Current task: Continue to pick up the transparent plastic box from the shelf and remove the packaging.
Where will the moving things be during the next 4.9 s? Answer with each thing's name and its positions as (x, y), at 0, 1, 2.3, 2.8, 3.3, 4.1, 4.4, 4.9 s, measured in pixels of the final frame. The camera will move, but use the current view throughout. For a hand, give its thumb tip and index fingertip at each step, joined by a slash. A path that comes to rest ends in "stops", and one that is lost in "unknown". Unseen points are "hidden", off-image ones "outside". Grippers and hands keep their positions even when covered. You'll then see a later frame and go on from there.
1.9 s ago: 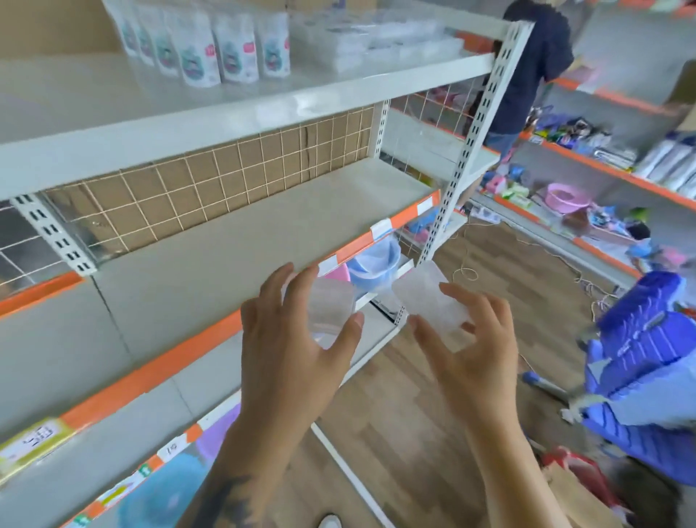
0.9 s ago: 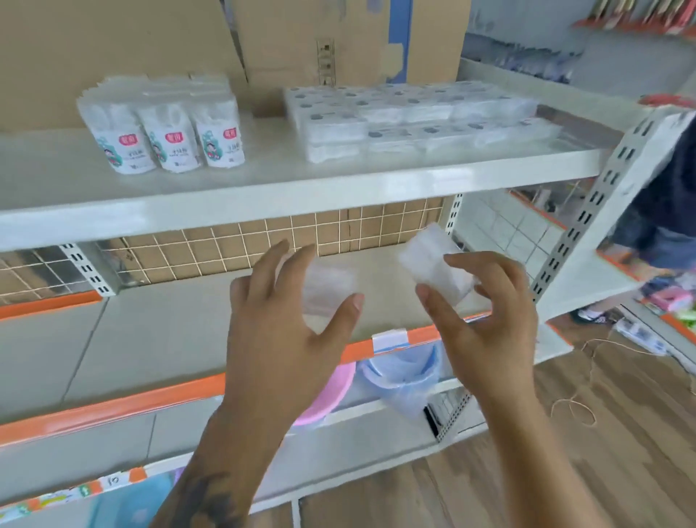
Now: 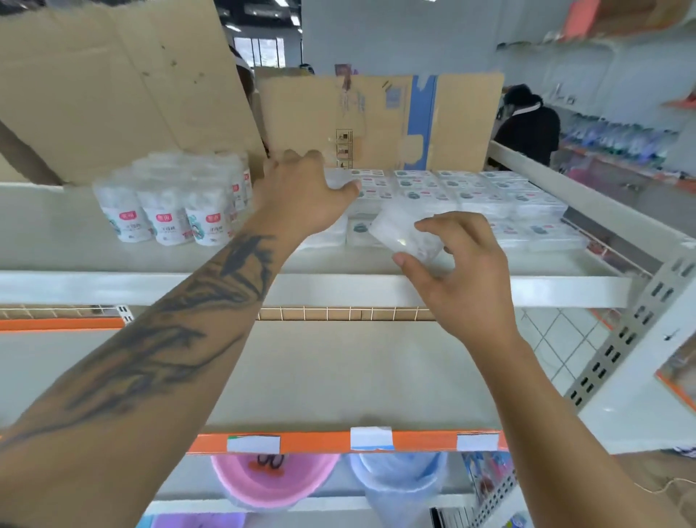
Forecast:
transparent plastic box: (335, 179) (316, 188) (316, 188) (316, 188) (316, 188) (309, 188) (327, 260) (401, 347)
transparent plastic box: (406, 234) (384, 237) (366, 261) (376, 218) stops
left hand: (361, 180)/(319, 169) (356, 251)/(360, 232) (361, 293)/(332, 233) (318, 318)/(291, 263) (318, 320)/(291, 262) (311, 319)/(296, 263) (316, 297)/(293, 243) (390, 359)/(378, 328)
right hand: (402, 254)/(419, 225) (404, 244)/(411, 222) (383, 298)/(380, 238) (393, 234)/(381, 207) (387, 231)/(375, 203) (304, 192)/(316, 181) (336, 259)/(335, 252) (434, 341)/(423, 336)

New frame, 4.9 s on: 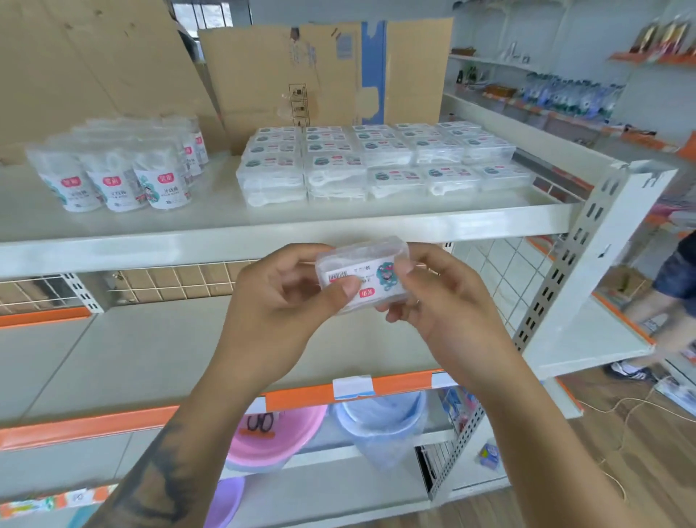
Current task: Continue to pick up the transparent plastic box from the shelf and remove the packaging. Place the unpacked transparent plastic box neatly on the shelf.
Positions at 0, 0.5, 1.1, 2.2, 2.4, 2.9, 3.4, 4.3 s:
transparent plastic box: (363, 274) (407, 287) (413, 289) (393, 163) (393, 165) (393, 165) hidden hidden
left hand: (353, 287)/(341, 263) (396, 316)/(387, 272) (414, 320)/(386, 259) (359, 290)/(318, 213) (359, 287)/(318, 212) (310, 444)/(292, 372) outside outside
right hand: (392, 263)/(383, 265) (433, 279)/(432, 269) (416, 328)/(420, 271) (396, 181)/(388, 148) (395, 187)/(395, 153) (325, 402)/(341, 342) outside outside

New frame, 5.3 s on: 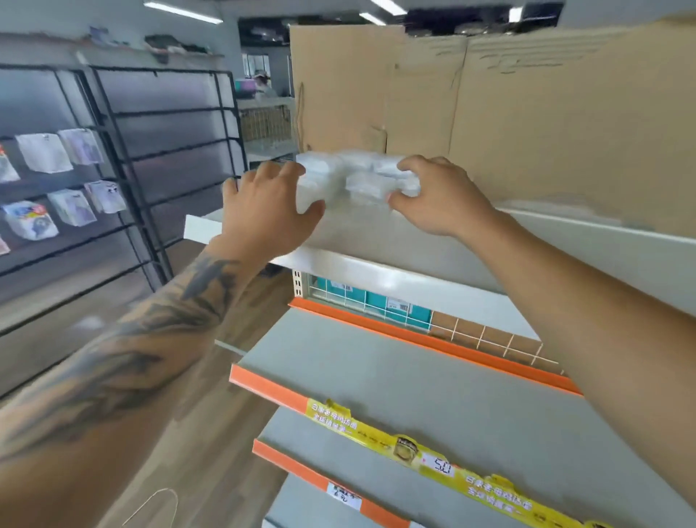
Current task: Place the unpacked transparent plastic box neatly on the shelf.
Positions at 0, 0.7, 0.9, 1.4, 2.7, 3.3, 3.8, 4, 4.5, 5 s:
transparent plastic box: (310, 189) (291, 184) (290, 185) (514, 386) hidden hidden hidden hidden hidden hidden
transparent plastic box: (372, 184) (363, 181) (368, 182) (673, 389) hidden hidden hidden hidden hidden hidden
left hand: (322, 200)/(297, 167) (301, 194)/(278, 164) (302, 193)/(279, 163) (552, 414)/(500, 341) unknown
right hand: (386, 194)/(399, 167) (354, 190)/(369, 174) (357, 193)/(370, 170) (664, 432)/(693, 370) unknown

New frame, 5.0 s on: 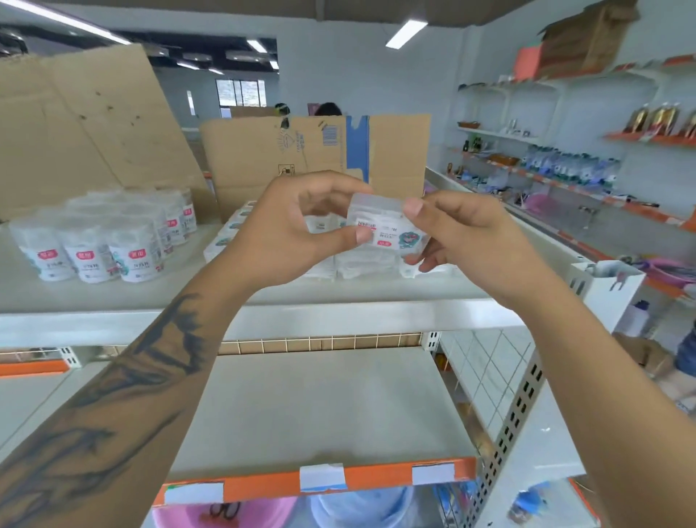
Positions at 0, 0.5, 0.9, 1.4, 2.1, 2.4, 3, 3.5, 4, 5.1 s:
transparent plastic box: (320, 223) (320, 223) (320, 223) (320, 223) (320, 223) (320, 223) (286, 219) (321, 265) (370, 307) (452, 333)
transparent plastic box: (386, 225) (410, 247) (434, 281) (427, 310) (430, 248) (425, 246) stops
left hand: (366, 236)/(368, 199) (387, 256)/(380, 241) (395, 299)/(395, 243) (411, 342)/(406, 275) (375, 344)/(361, 291) (374, 345)/(362, 291) (311, 232)/(294, 200) (353, 265)/(338, 248) (407, 319)/(378, 294) (430, 358)/(423, 259)
right hand: (411, 204)/(402, 228) (425, 253)/(441, 249) (455, 257)/(442, 245) (436, 324)/(430, 291) (436, 259)/(423, 234) (431, 257)/(416, 239) (393, 298)/(402, 260) (395, 299)/(403, 264) (397, 323)/(404, 294) (487, 319)/(465, 304)

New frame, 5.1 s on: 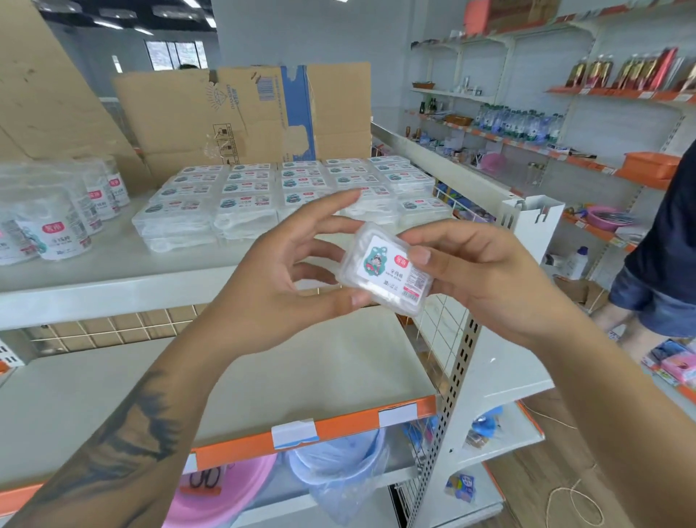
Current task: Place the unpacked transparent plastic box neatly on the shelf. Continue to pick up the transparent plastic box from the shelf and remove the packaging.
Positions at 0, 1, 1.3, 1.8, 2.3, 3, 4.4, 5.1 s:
transparent plastic box: (386, 270) (426, 187) (419, 192) (423, 191) (423, 191) (423, 191) hidden hidden
left hand: (367, 297)/(356, 202) (373, 238)/(348, 190) (388, 235)/(362, 192) (424, 219)/(403, 176) (423, 220)/(403, 176) (420, 221)/(398, 177) outside outside
right hand: (421, 256)/(401, 245) (435, 200)/(422, 169) (425, 210)/(412, 186) (404, 146)/(394, 151) (411, 148)/(382, 156) (391, 155)/(375, 149) outside outside

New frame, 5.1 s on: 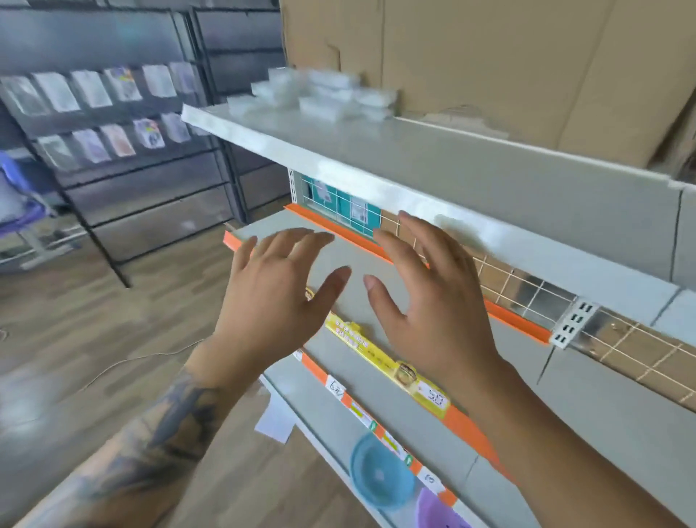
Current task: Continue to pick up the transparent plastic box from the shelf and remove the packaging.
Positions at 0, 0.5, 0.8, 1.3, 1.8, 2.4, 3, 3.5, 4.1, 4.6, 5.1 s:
transparent plastic box: (287, 76) (287, 76) (287, 76) (299, 77) (296, 68) (322, 90) (481, 423) outside hidden hidden hidden
transparent plastic box: (376, 98) (376, 98) (376, 98) (373, 95) (374, 94) (405, 109) outside outside hidden hidden hidden
left hand: (342, 267)/(327, 240) (324, 117)/(315, 103) (310, 79)/(305, 66) (296, 81)/(294, 71) (294, 66)/(290, 55) (323, 87)/(326, 71) (497, 482)/(517, 406) outside unknown
right hand: (377, 274)/(384, 233) (341, 111)/(355, 74) (348, 82)/(366, 56) (354, 93)/(362, 82) (354, 99)/(364, 83) (363, 121)/(379, 88) outside unknown

